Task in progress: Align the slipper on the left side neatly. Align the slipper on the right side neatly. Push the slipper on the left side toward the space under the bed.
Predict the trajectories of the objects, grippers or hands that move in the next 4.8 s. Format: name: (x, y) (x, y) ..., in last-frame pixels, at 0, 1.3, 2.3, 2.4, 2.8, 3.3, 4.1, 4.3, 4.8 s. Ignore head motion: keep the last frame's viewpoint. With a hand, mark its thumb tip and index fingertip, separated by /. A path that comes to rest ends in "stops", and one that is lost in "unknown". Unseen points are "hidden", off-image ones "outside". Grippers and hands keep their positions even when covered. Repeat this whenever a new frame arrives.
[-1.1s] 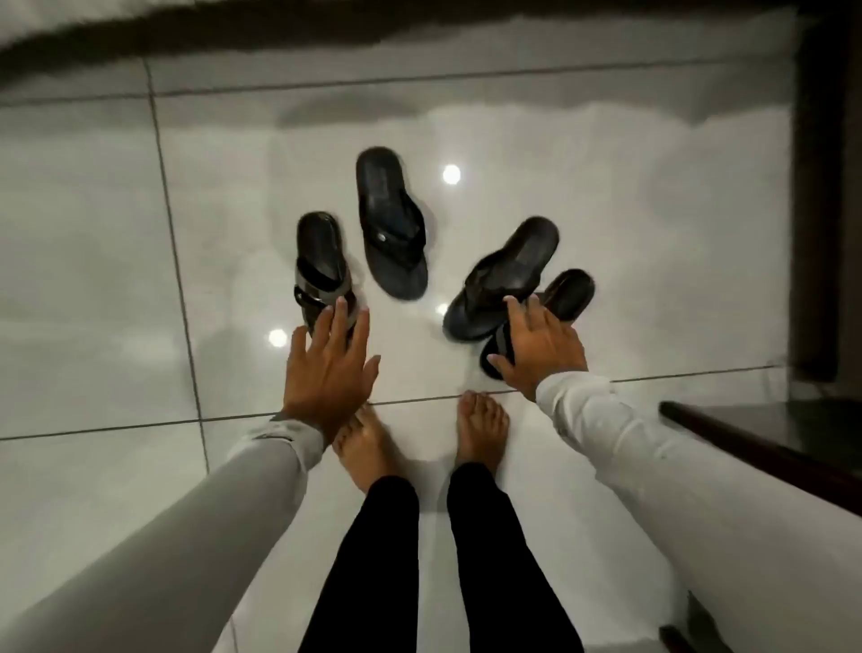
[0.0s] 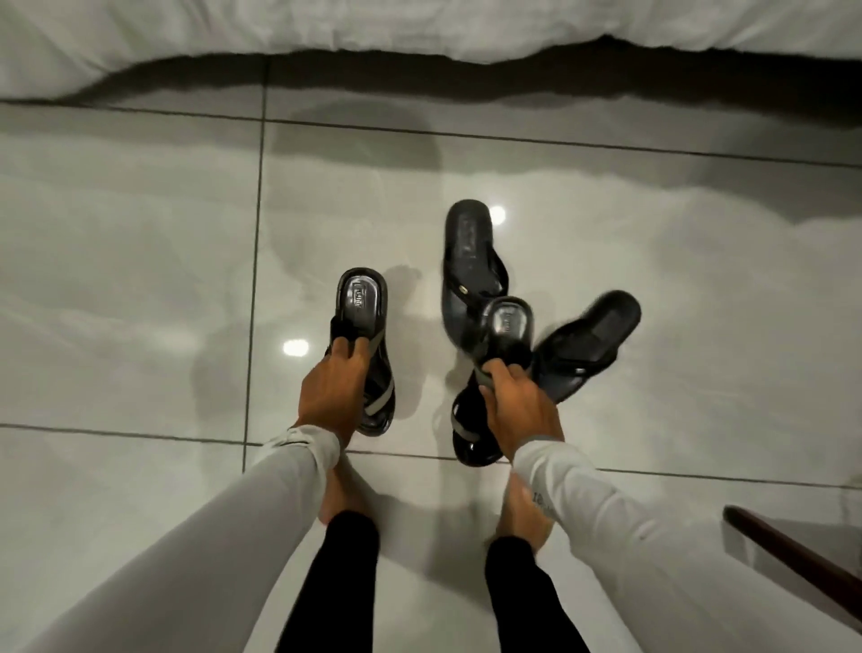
black sandal with grey straps: (361, 350) (289, 337) stops
black sandal with grey straps: (492, 381) (347, 334) stops
black flip-flop: (473, 273) (472, 273) (538, 321) (541, 318) (544, 321) (659, 256) (673, 256) stops
black flip-flop: (585, 346) (578, 346) (613, 320) (615, 317) (614, 309) (738, 237) (732, 250) stops
left hand: (352, 384)/(359, 352) (489, 319)/(487, 292) (573, 374)/(566, 339) (576, 377)/(570, 336) (563, 341)/(557, 304) (688, 261)/(675, 229) (488, 342)/(474, 287) (355, 370)/(336, 318) (305, 340)/(274, 308)
right hand: (485, 384)/(488, 371) (546, 370)/(571, 355) (598, 374)/(601, 348) (600, 375)/(603, 346) (585, 353)/(598, 313) (702, 280)/(715, 241) (581, 344)/(583, 288) (458, 362)/(460, 305) (333, 375)/(348, 322)

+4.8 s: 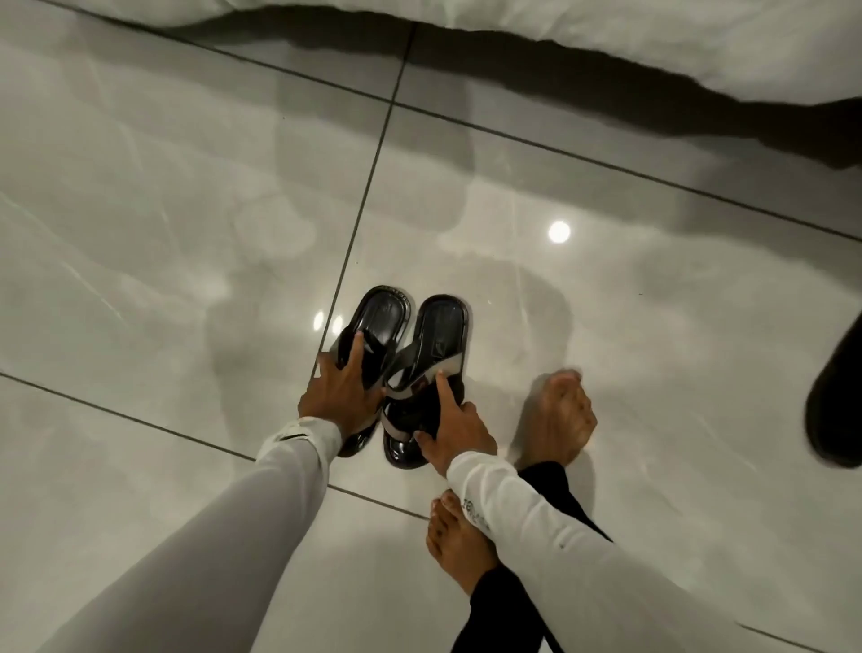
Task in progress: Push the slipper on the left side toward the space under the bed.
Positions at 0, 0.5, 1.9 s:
black sandal with grey straps: (364, 369) (379, 314) (387, 218)
black sandal with grey straps: (427, 381) (441, 321) (449, 248)
left hand: (390, 384)/(359, 333) (407, 334)/(383, 282) (404, 253)/(384, 203)
right hand: (414, 435)/(442, 371) (433, 367)/(459, 306) (452, 286)/(456, 219)

